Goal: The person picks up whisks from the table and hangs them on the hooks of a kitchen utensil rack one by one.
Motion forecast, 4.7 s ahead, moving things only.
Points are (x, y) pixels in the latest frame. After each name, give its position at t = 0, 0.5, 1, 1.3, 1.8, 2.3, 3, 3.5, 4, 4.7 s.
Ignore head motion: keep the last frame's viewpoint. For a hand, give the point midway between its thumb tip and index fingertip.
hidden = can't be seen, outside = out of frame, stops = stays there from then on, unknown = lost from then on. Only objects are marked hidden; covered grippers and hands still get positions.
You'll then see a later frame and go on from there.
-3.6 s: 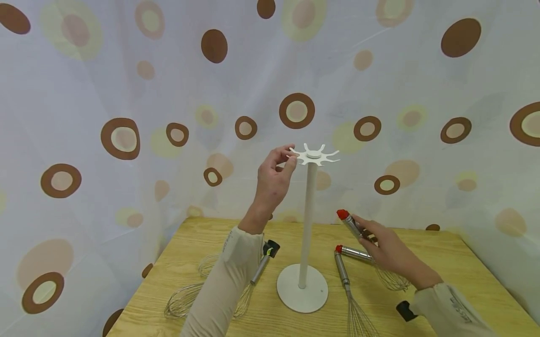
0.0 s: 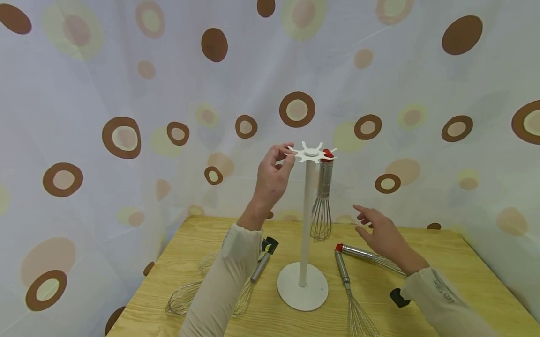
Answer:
steel whisk with red cap: (374, 257) (374, 257) (374, 257) (374, 257) (373, 257) (373, 258) (373, 259) (375, 257) (379, 251) (374, 230)
right hand: (358, 215) (364, 234) (363, 243) (359, 246) (357, 249) (356, 250) (357, 251) (360, 248) (363, 237) (367, 214)

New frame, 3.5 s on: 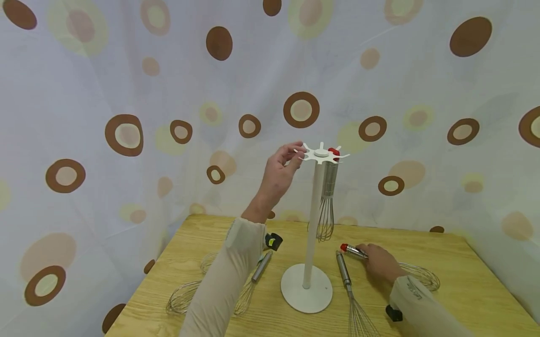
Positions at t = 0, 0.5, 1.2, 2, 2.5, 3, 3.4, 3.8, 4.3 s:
steel whisk with red cap: (379, 260) (383, 253) (379, 232) (374, 204) (366, 192) (361, 187) (358, 187) (351, 191) (343, 192)
right hand: (362, 251) (366, 240) (370, 216) (371, 189) (365, 177) (359, 172) (357, 173) (351, 175) (345, 177)

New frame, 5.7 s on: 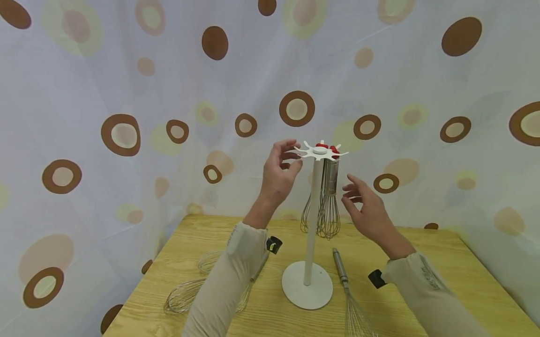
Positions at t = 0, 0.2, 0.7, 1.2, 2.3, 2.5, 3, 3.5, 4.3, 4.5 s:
long all-steel whisk: (347, 291) (347, 291) (347, 291) (347, 291) (348, 290) (350, 290) (353, 291) (356, 290) (354, 261) (353, 253)
right hand: (348, 186) (352, 193) (354, 221) (345, 247) (342, 258) (343, 258) (347, 259) (348, 258) (349, 226) (350, 220)

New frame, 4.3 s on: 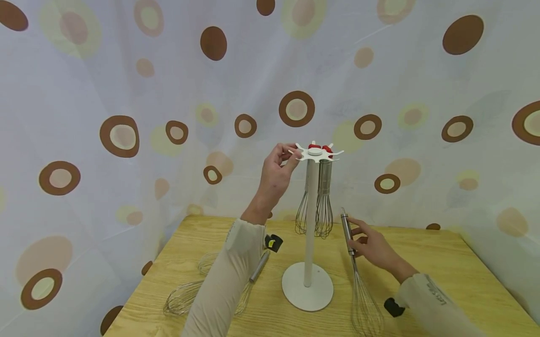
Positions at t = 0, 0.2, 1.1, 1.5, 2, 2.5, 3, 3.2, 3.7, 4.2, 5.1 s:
long all-steel whisk: (354, 263) (353, 254) (356, 226) (353, 210) (353, 202) (351, 202) (344, 206) (340, 207) (336, 207) stops
left hand: (304, 155) (304, 156) (305, 155) (305, 155) (304, 154) (306, 154) (306, 155) (306, 155) (307, 155) (306, 156) (286, 197)
right hand: (350, 227) (351, 221) (359, 195) (356, 181) (353, 174) (349, 177) (344, 178) (342, 178) (341, 180) (340, 183) (354, 153)

